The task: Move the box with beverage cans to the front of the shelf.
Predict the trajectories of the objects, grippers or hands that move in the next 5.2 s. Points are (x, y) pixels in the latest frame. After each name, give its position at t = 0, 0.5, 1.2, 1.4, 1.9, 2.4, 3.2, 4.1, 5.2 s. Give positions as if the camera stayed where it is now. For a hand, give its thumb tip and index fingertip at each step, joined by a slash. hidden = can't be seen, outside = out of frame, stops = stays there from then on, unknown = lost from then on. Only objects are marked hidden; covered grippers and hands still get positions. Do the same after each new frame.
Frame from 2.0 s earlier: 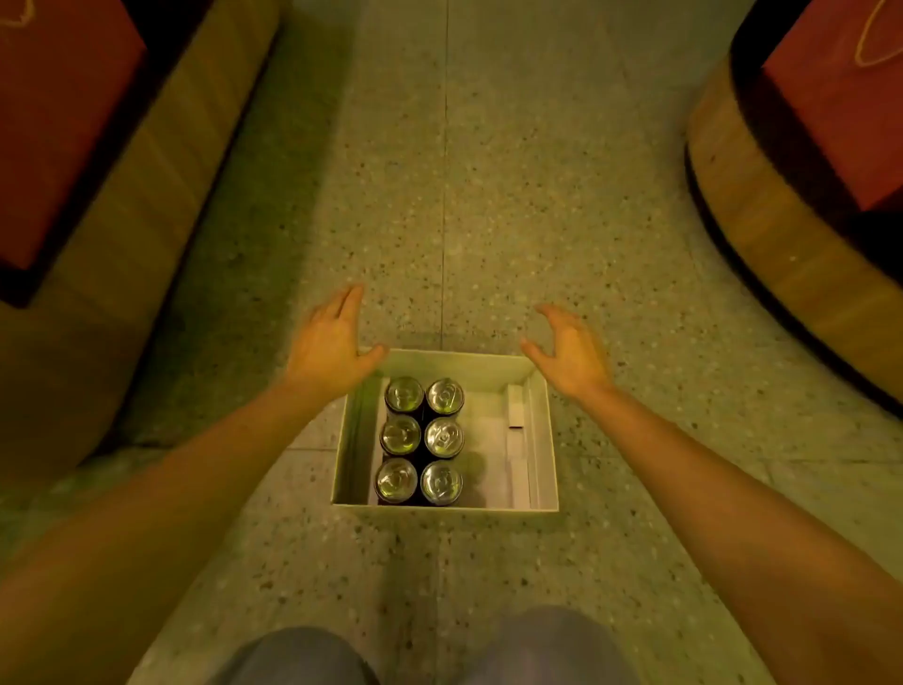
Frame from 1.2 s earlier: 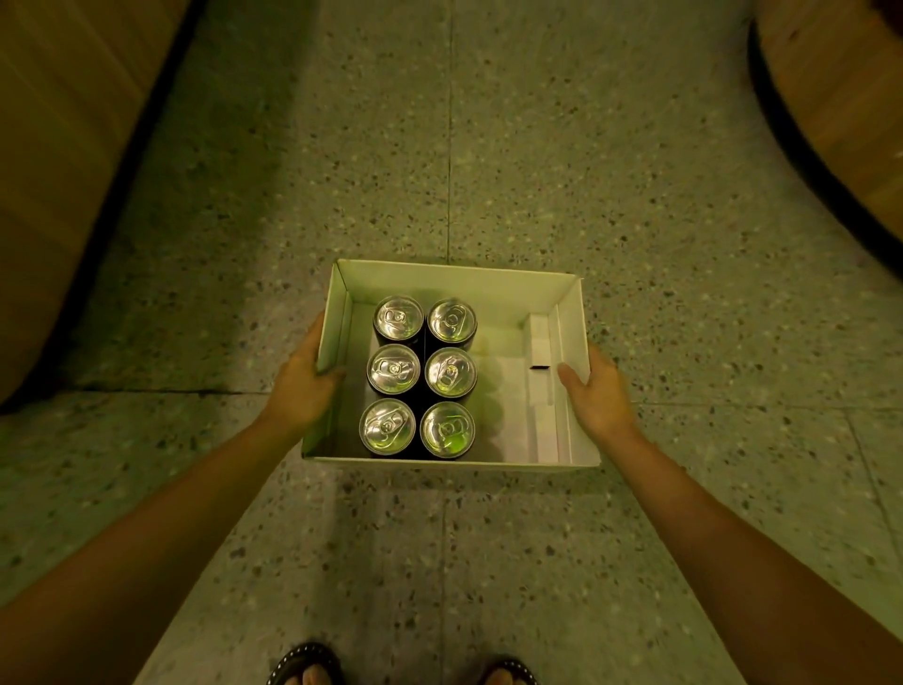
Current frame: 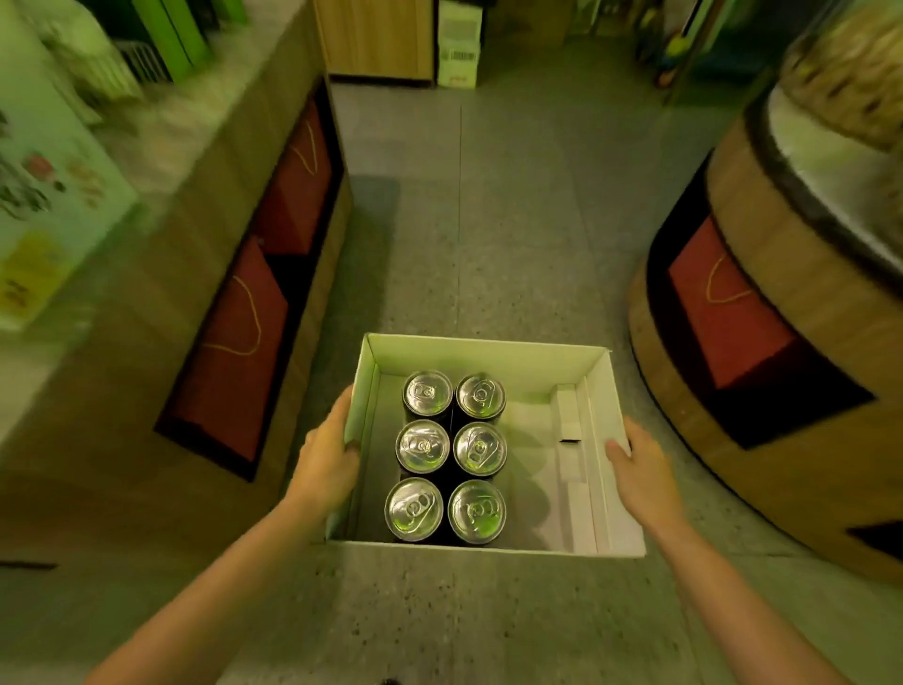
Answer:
white cardboard box: (487, 446) (516, 223) outside outside outside outside outside outside (288, 33)
left hand: (351, 445)/(363, 379) (318, 203)/(341, 135) outside outside outside outside outside outside (263, 38)/(264, 30)
right hand: (611, 435)/(593, 409) (713, 214)/(683, 188) outside outside outside outside outside outside (319, 42)/(326, 42)

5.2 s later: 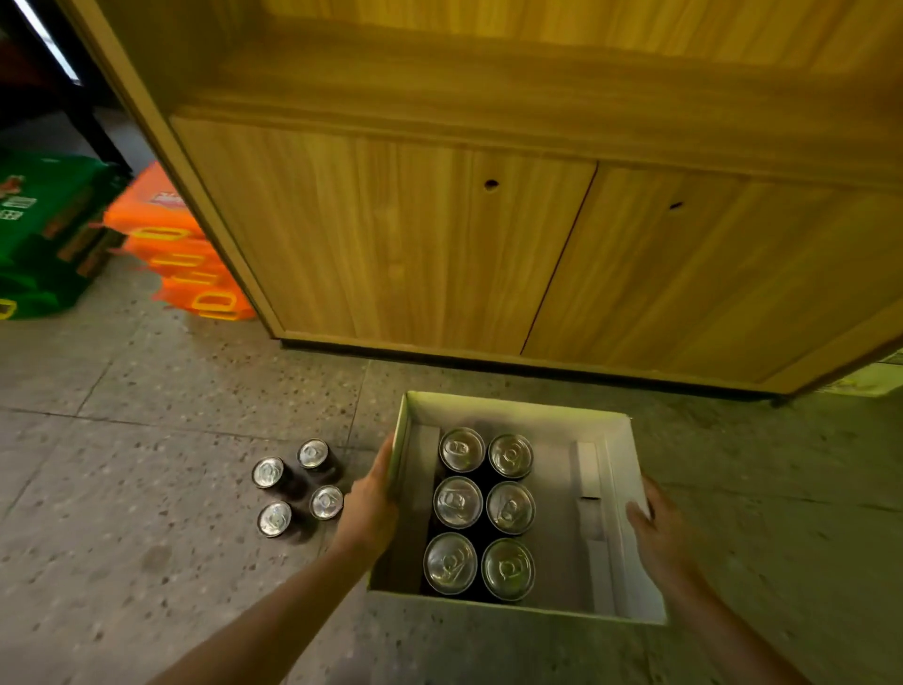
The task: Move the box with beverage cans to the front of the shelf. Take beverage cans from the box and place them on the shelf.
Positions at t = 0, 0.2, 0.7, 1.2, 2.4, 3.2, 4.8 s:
white cardboard box: (516, 507) (488, 513) (465, 506) (459, 497) (457, 501) (457, 501) hidden
black Pepsi can: (461, 453) (461, 453) (461, 453) (461, 453) (425, 463) (434, 411) hidden
black Pepsi can: (509, 459) (509, 459) (509, 459) (509, 459) (453, 464) (474, 419) hidden
left hand: (388, 489)/(392, 426) (391, 497)/(391, 447) (382, 494)/(386, 454) (381, 489)/(380, 448) (425, 475)/(430, 437) (450, 437)/(446, 395) unknown
right hand: (631, 502)/(639, 472) (580, 506)/(588, 481) (542, 497)/(546, 474) (534, 493)/(538, 471) (448, 478)/(453, 437) (462, 444)/(472, 398) unknown

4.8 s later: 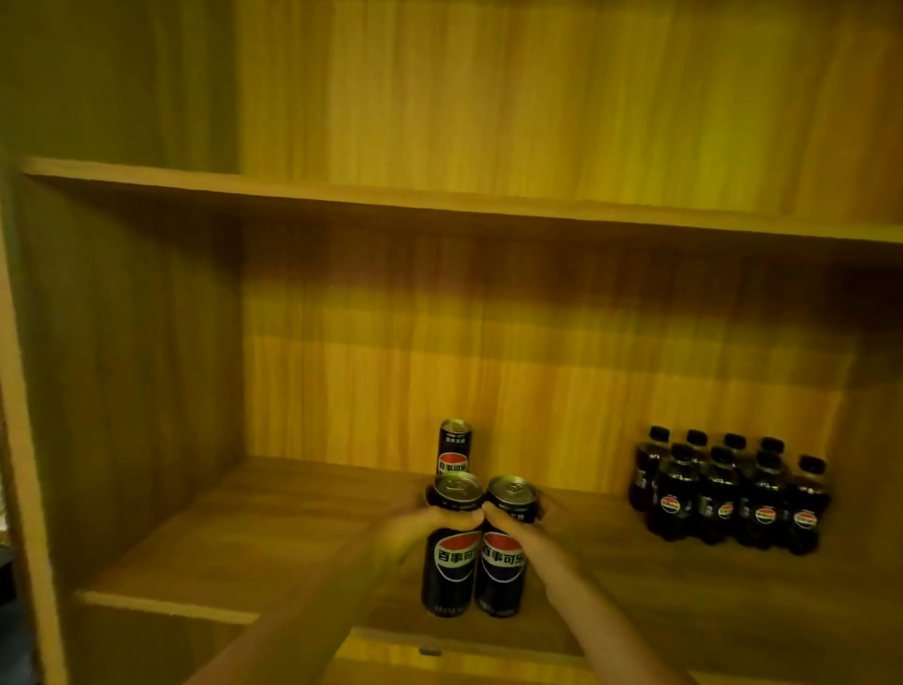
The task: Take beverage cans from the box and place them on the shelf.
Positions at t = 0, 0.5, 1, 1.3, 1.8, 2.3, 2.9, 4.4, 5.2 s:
black Pepsi can: hidden hidden (445, 528) (448, 505) (453, 482) (455, 462) stops
black Pepsi can: (505, 548) (493, 531) (493, 535) (494, 510) (493, 487) (492, 466) stops
right hand: (481, 506)/(507, 487) (470, 500)/(487, 483) (469, 567)/(503, 538) (466, 541)/(506, 525) (470, 524)/(506, 513) (481, 543)/(513, 513) outside/(475, 593) outside outside

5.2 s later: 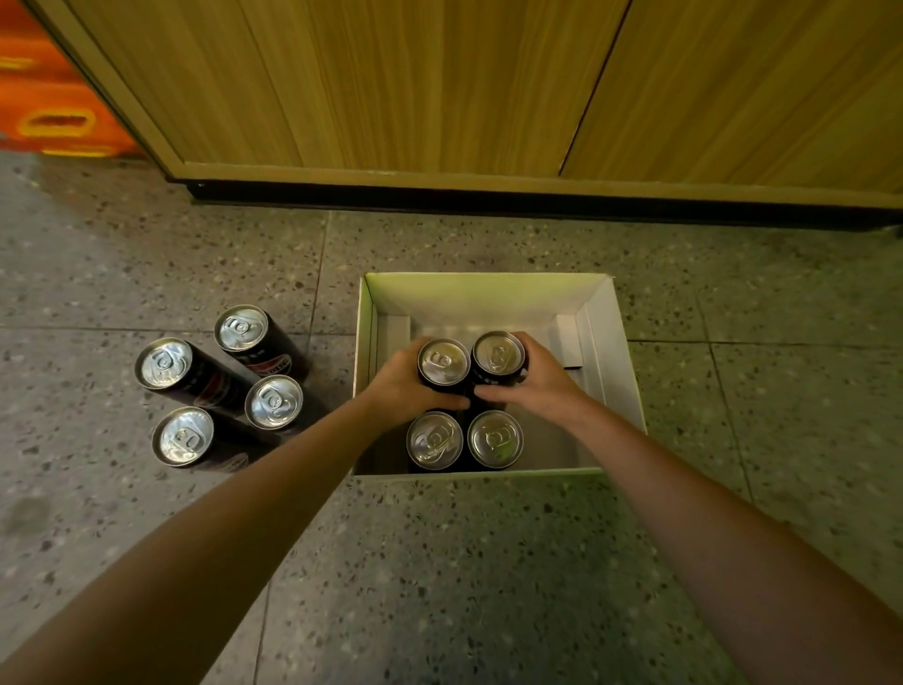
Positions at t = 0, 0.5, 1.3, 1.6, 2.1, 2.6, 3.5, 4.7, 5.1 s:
black Pepsi can: (444, 371) (457, 160) hidden hidden hidden hidden hidden hidden hidden
black Pepsi can: (497, 366) (579, 179) hidden hidden hidden hidden hidden hidden hidden
left hand: (464, 407)/(454, 354) (523, 214)/(497, 115) unknown
right hand: (473, 392)/(488, 342) (542, 176)/(562, 99) unknown

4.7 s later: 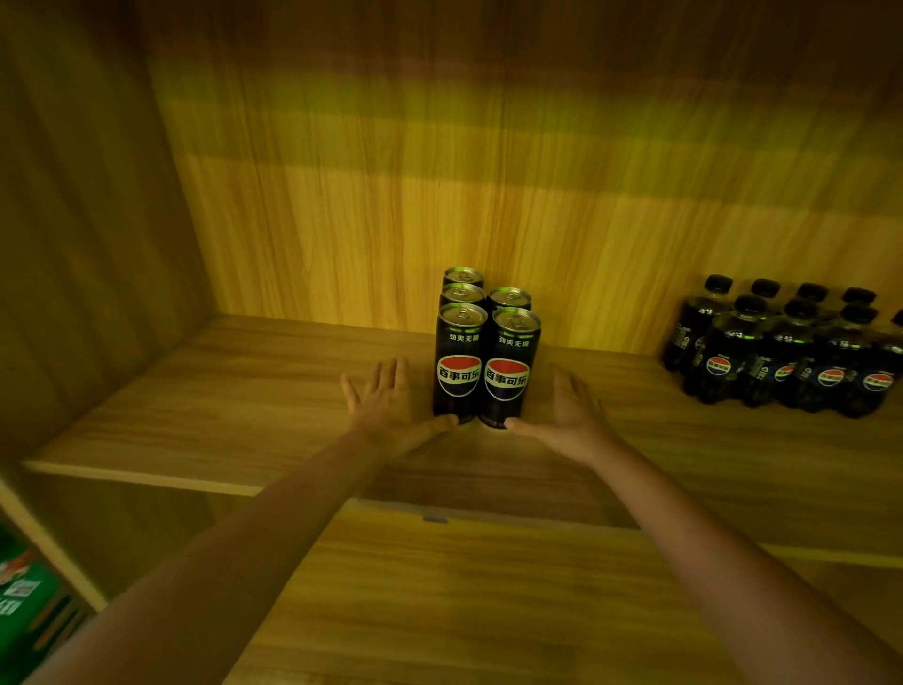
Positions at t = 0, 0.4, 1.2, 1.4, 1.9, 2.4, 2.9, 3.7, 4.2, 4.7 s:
black Pepsi can: (459, 364) (464, 332) stops
black Pepsi can: (508, 367) (513, 335) stops
left hand: (453, 413)/(399, 348) (409, 433)/(378, 334) outside outside outside outside outside outside outside unknown
right hand: (503, 414)/(553, 354) (503, 426)/(529, 325) outside outside outside outside outside outside outside unknown

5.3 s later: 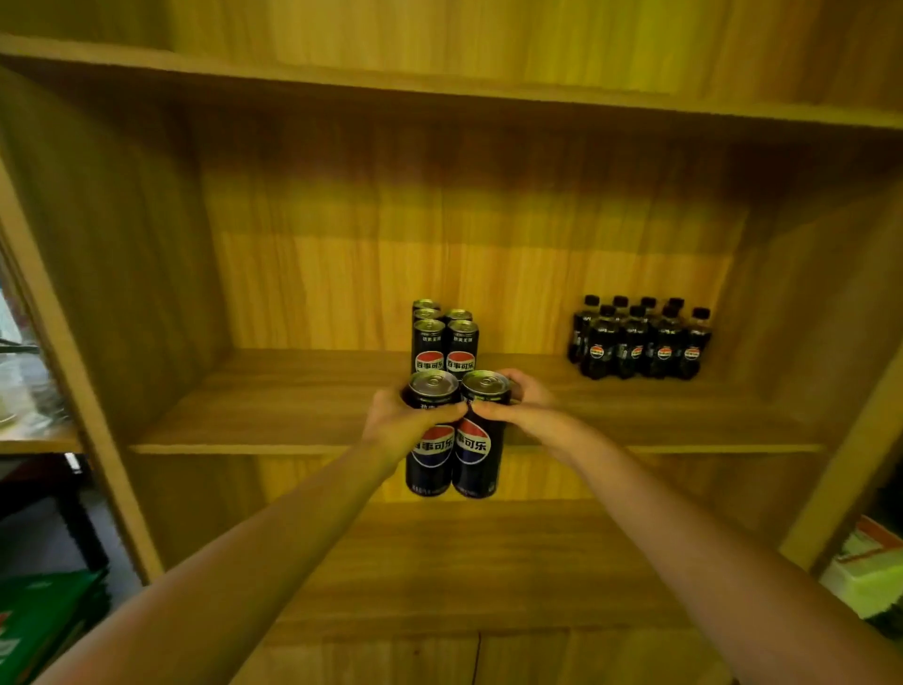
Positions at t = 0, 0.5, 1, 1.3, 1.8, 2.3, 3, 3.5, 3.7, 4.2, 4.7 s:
black Pepsi can: (432, 434) (435, 369) (433, 374) (432, 377) (432, 383) (432, 376) (431, 373) (431, 373) (431, 373) (431, 373) hidden
black Pepsi can: (480, 434) (470, 374) (467, 380) (466, 382) (470, 385) (468, 381) (467, 374) (467, 374) (467, 374) (467, 374) hidden
left hand: (468, 411)/(445, 386) (458, 356)/(437, 340) (456, 366)/(435, 350) (451, 384)/(424, 362) (442, 421)/(409, 398) (442, 412)/(409, 386) (400, 429)/(365, 377) (307, 493)/(290, 407) (189, 604)/(185, 481) outside/(88, 654) outside
right hand: (468, 409)/(482, 378) (460, 362)/(471, 337) (458, 371)/(462, 345) (458, 390)/(483, 367) (456, 423)/(473, 403) (454, 414)/(476, 390) (468, 399)/(484, 357) (365, 486)/(375, 407) (278, 597)/(304, 488) outside/(220, 638) outside

